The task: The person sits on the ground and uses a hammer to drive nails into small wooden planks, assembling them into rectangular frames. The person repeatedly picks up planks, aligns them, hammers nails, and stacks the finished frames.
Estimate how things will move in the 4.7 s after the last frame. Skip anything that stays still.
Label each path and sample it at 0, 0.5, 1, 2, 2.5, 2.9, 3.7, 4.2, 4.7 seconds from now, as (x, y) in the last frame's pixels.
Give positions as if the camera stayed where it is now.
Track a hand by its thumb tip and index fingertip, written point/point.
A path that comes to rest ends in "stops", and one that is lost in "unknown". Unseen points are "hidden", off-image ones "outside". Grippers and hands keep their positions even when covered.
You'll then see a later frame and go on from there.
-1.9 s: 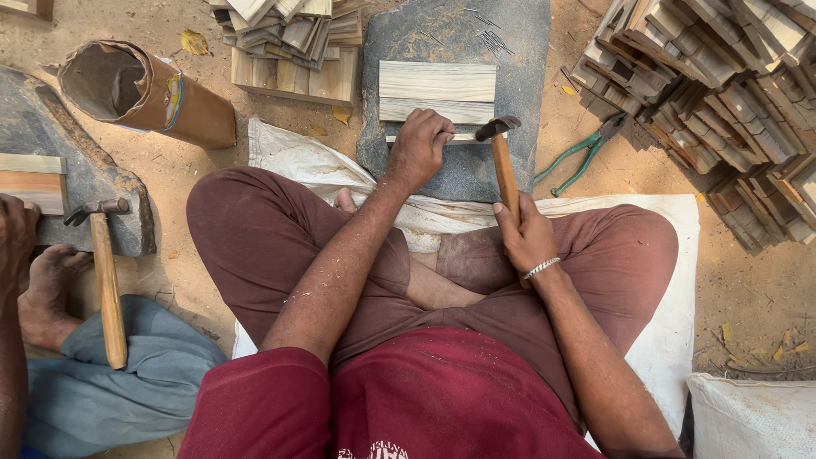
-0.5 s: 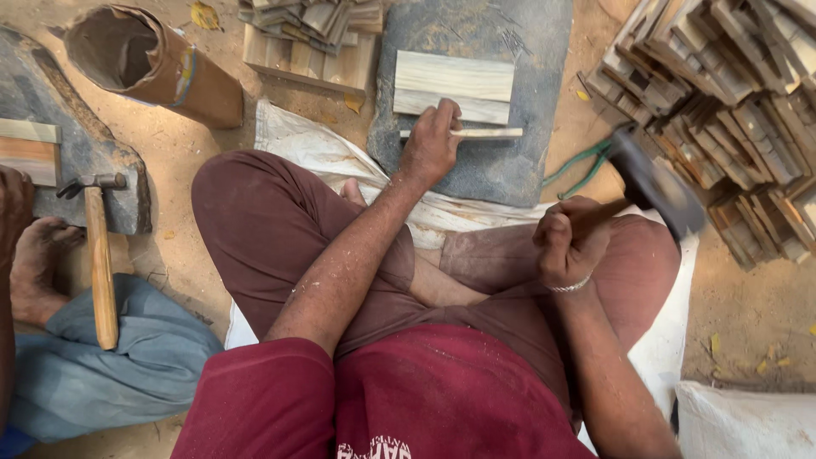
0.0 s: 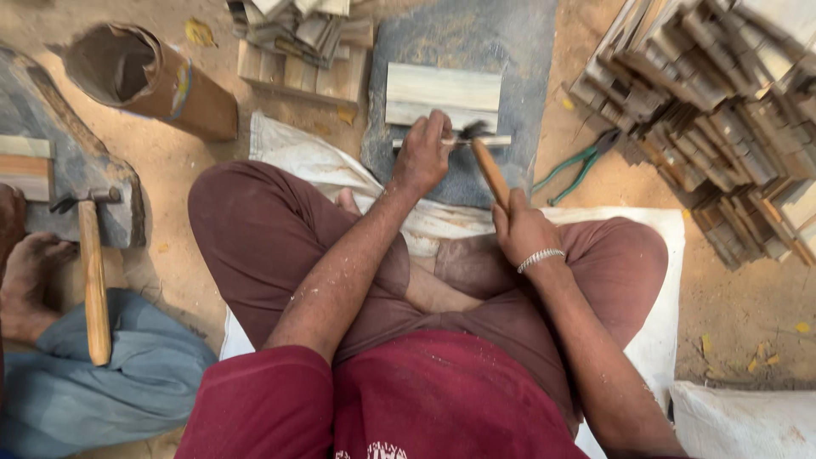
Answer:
claw hammer with wooden handle: (493, 176) (500, 163) (512, 161) (502, 133) (501, 132) (539, 95) (540, 127) (534, 154) (508, 149)
pale wooden plank: (453, 142) (450, 143) (442, 151) (451, 163) (450, 163) (453, 166) (450, 168) (465, 123) (463, 119)
narrow pale wooden plank: (441, 117) (441, 117) (441, 117) (441, 117) (441, 117) (460, 132) (457, 141) (474, 119) (463, 109)
left hand: (449, 145)/(447, 126) (446, 147)/(443, 129) (442, 164)/(443, 142) (425, 154)/(405, 126) (420, 151)/(404, 125) (447, 182)/(448, 145) (444, 184)/(453, 139) (425, 116)/(432, 112) (421, 115)/(432, 107)
right hand: (502, 202)/(515, 196) (496, 195)/(517, 196) (500, 181)/(513, 192) (490, 165)/(508, 151) (490, 165)/(509, 152) (533, 131)/(539, 132) (527, 161)/(533, 153) (520, 190)/(551, 147) (520, 182)/(541, 139)

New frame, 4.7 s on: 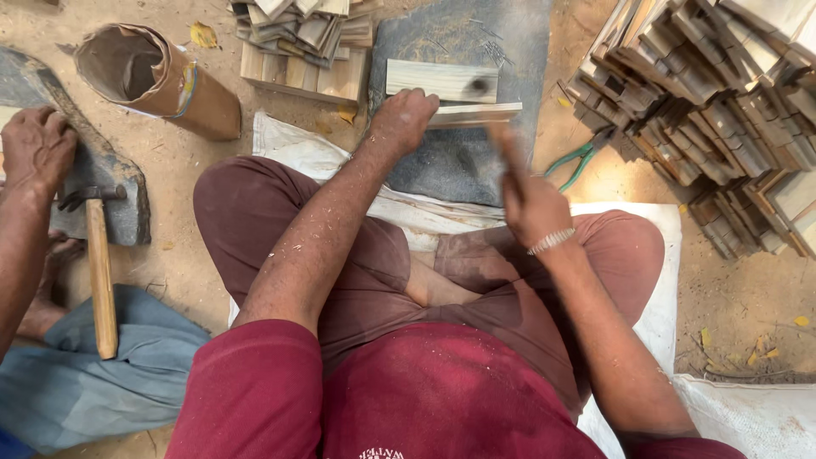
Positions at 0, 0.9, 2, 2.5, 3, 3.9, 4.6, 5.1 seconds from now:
claw hammer with wooden handle: (507, 150) (539, 179) (543, 172) (562, 171) (549, 176) (512, 176) stops
pale wooden plank: (462, 120) (452, 166) (464, 138) (467, 142) (459, 136) (472, 148) stops
narrow pale wooden plank: (462, 111) (457, 143) (460, 128) (463, 133) (455, 125) (474, 143) stops
left hand: (419, 116)/(430, 108) (434, 171)/(440, 127) (424, 152)/(419, 131) (427, 150)/(422, 129) (420, 150)/(416, 136) (449, 148)/(443, 137) (478, 54)/(482, 54) (471, 64)/(473, 62)
right hand: (520, 184)/(541, 141) (521, 203)/(557, 164) (531, 214)/(565, 166) (558, 209)/(605, 162) (529, 209)/(569, 162) (506, 208)/(529, 164) (503, 212)/(526, 170) (506, 214)/(531, 171)

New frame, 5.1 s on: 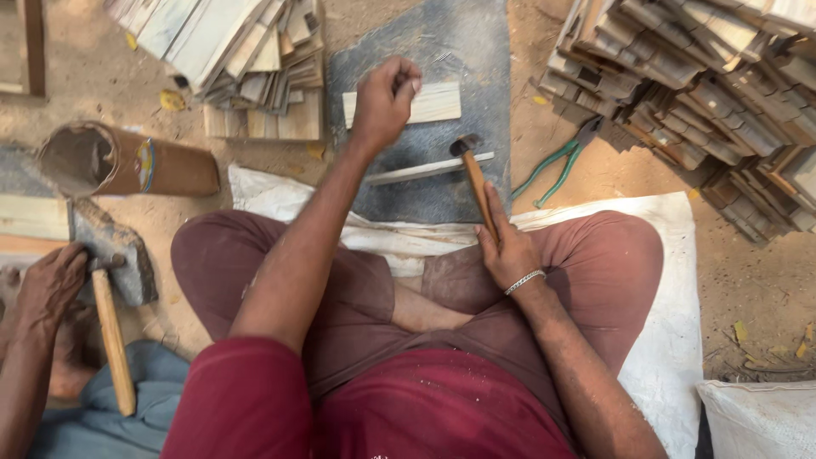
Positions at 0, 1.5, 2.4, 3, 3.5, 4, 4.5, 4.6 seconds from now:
claw hammer with wooden handle: (479, 191) (472, 206) (542, 204) (480, 199) (450, 174) (497, 174) (479, 140) (481, 140)
pale wooden plank: (431, 171) (432, 166) (432, 167) (436, 170) (422, 187) (428, 189) (423, 195) (426, 199)
pale grained wooden plank: (402, 105) (402, 105) (402, 105) (402, 105) (402, 105) (406, 106) (416, 136) (422, 141)
left hand: (415, 87)/(416, 84) (429, 164)/(428, 165) (430, 173)/(426, 149) (423, 173)/(423, 150) (422, 182)/(414, 165) (420, 139)/(421, 108) (386, 164)/(373, 141) (387, 165)/(374, 144)
right hand: (476, 231)/(493, 184) (483, 243)/(494, 196) (505, 245)/(529, 207) (475, 229)/(489, 183) (449, 202)/(457, 158) (478, 201)/(487, 190) (466, 169)/(482, 150) (466, 170)/(484, 148)

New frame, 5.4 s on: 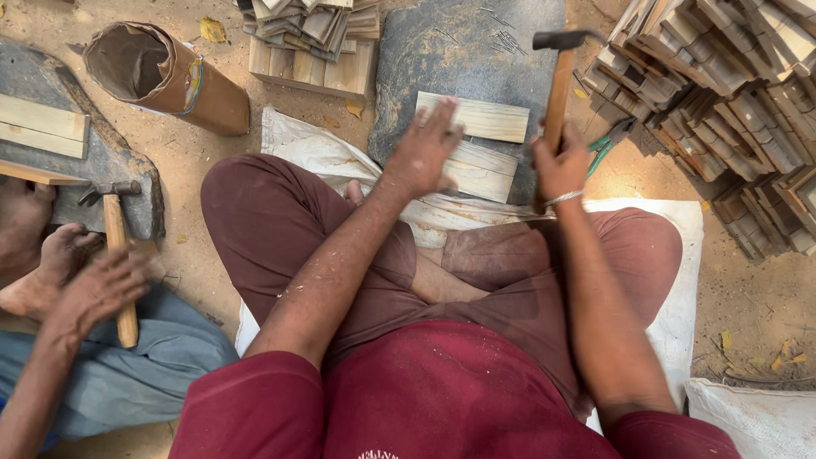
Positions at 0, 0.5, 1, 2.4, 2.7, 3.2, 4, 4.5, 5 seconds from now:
claw hammer with wooden handle: (556, 105) (575, 31) (552, 141) (730, 263) (575, 190) (601, 182) (547, 182) (572, 128) (532, 226)
pale wooden plank: (464, 181) (461, 181) (469, 184) (481, 163) (474, 157) (467, 173) (475, 149) (480, 92) (495, 91)
narrow pale wooden plank: (467, 157) (465, 157) (475, 159) (484, 152) (475, 146) (468, 145) (471, 133) (476, 100) (489, 106)
pale grained wooden plank: (473, 117) (469, 117) (484, 125) (484, 146) (470, 142) (466, 120) (463, 119) (472, 110) (498, 127)
left hand: (453, 184)/(454, 127) (449, 194)/(461, 136) (466, 149)/(442, 89) (425, 151)/(440, 144) (419, 147)/(430, 137) (435, 198)/(443, 132) (449, 167)/(442, 130) (426, 108)/(435, 98) (495, 91)/(501, 70)
right hand: (538, 134)/(548, 121) (572, 76)/(585, 57) (528, 150)/(535, 147) (672, 232)/(656, 211) (544, 222)/(557, 218) (552, 210)/(572, 185) (527, 203)/(532, 195) (543, 170)/(554, 158) (519, 228)/(519, 241)

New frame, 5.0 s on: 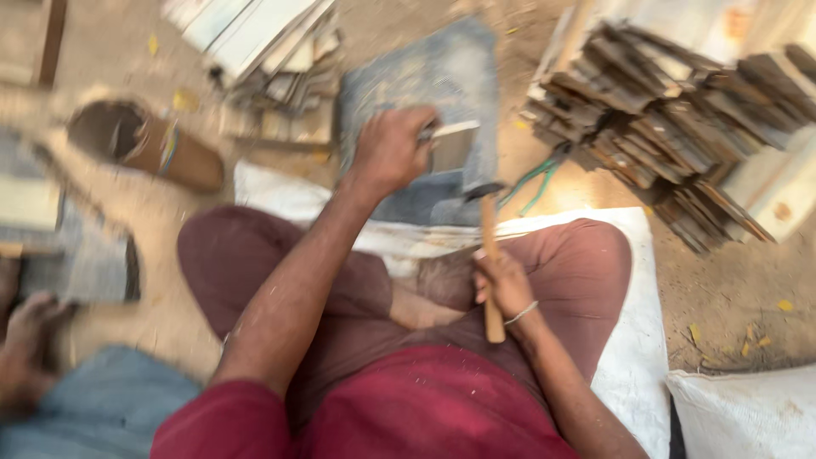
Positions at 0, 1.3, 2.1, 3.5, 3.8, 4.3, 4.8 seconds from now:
claw hammer with wooden handle: (490, 249) (470, 262) (457, 267) stops
smooth whitish wooden plank: hidden (272, 23) (256, 41) (410, 176) (411, 172) (419, 175) (429, 176)
narrow cream wooden plank: hidden (238, 5) (234, 14) (410, 152) (412, 151) (403, 143) (403, 143)
wooden plank with brown edge: hidden outside outside (405, 131) (409, 129) (400, 119) (400, 119)
left hand: (433, 136)/(435, 119) (514, 145)/(509, 94) (295, 78)/(186, 30) (400, 205)/(368, 154) (394, 193)/(370, 146) (383, 188)/(372, 176) (419, 121)/(415, 113)
right hand: (479, 252)/(481, 265) (461, 264)/(463, 265) outside (429, 200)/(462, 148) (433, 192)/(461, 149) (456, 181)/(468, 157) (454, 184)/(467, 165)

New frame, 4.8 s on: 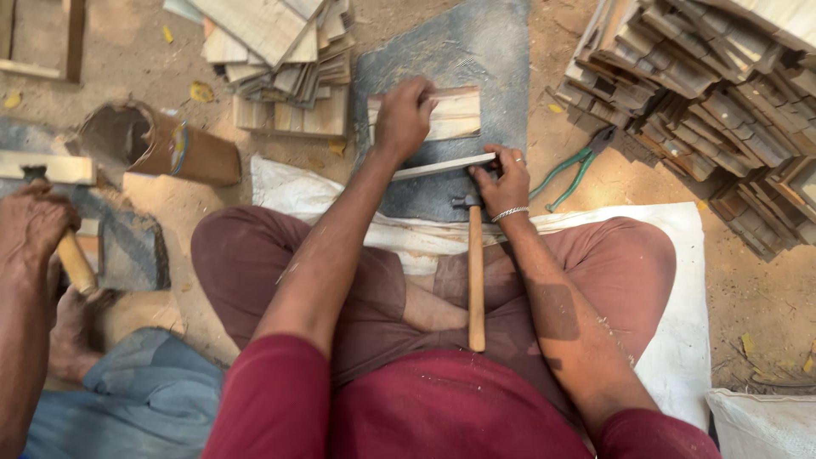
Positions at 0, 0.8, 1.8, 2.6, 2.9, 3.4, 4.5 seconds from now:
claw hammer with wooden handle: (476, 265) (476, 265) (476, 265) (455, 244) (465, 242) (476, 230) (492, 228)
smooth whitish wooden plank: (441, 167) (449, 154) (407, 189) (407, 189) (407, 189) (410, 197) (431, 172)
left hand: (434, 101)/(429, 92) (432, 118)/(429, 118) (356, 225)/(357, 217) (392, 248)/(393, 240) (385, 238)/(387, 230) (380, 205)/(386, 201) (434, 158)/(432, 159)
right hand: (472, 169)/(487, 148) (476, 169)/(491, 148) (471, 176)/(502, 143) (442, 229)/(470, 172) (451, 227)/(471, 176) (460, 226)/(474, 190) (483, 230)/(497, 199)

